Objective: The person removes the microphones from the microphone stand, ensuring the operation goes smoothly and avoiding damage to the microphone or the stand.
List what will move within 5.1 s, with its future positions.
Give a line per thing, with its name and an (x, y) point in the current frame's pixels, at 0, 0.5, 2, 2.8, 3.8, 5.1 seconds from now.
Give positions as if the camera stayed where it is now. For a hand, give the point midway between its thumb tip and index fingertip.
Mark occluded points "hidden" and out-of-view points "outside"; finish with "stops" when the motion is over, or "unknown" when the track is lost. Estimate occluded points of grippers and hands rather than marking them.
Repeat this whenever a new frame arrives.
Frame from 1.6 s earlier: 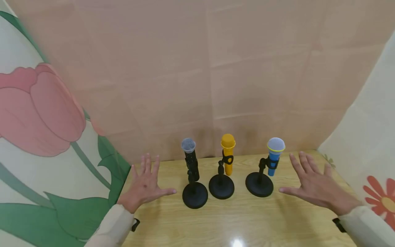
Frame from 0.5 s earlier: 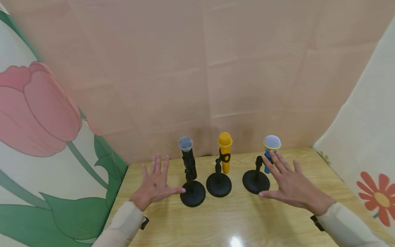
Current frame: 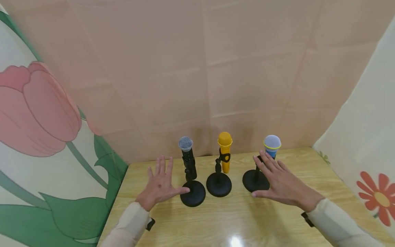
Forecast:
black microphone with silver mesh head: (188, 156) (188, 156) (195, 155) (203, 156) (220, 169) (225, 174)
black round-base microphone stand: (191, 185) (191, 185) (196, 184) (202, 184) (213, 191) (217, 193)
yellow microphone: (225, 152) (225, 152) (225, 152) (233, 149) (236, 148) (236, 147)
black round-base microphone stand: (218, 175) (218, 175) (218, 175) (226, 172) (230, 172) (232, 176)
left hand: (187, 172) (192, 165) (201, 163) (209, 164) (220, 178) (224, 180)
right hand: (260, 175) (258, 174) (250, 173) (248, 171) (239, 170) (233, 169)

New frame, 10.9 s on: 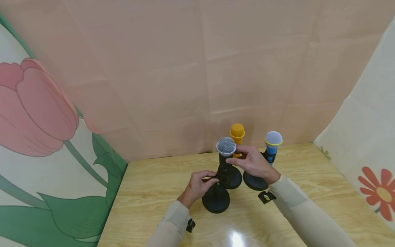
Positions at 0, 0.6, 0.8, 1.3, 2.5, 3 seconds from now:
black microphone with silver mesh head: (225, 163) (225, 161) (225, 160) (226, 158) (227, 154) (228, 151)
right hand: (233, 156) (234, 154) (234, 154) (234, 152) (236, 146) (237, 143)

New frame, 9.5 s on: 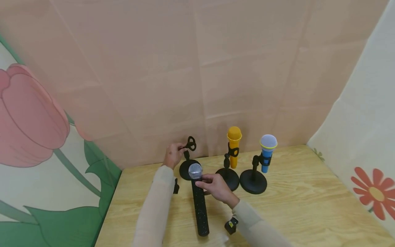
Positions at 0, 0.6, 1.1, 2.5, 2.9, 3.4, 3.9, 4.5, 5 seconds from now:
black microphone with silver mesh head: (199, 200) (199, 204) (200, 206) (199, 209) stops
left hand: (194, 147) (193, 146) (191, 144) (191, 146) (190, 147) (204, 157) (224, 159) (236, 156) (237, 156)
right hand: (203, 181) (203, 184) (204, 186) (204, 195) (207, 194) (214, 186) (231, 170) (245, 159) (247, 157)

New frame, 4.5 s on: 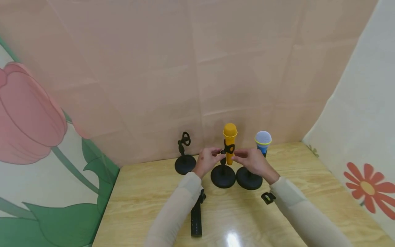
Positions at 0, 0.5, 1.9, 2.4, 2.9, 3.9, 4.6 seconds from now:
yellow microphone: (230, 143) (230, 144) (228, 152) (228, 151) (228, 150) (228, 148) (228, 147)
right hand: (241, 155) (242, 154) (233, 149) (233, 148) (233, 147) (234, 145) (234, 143)

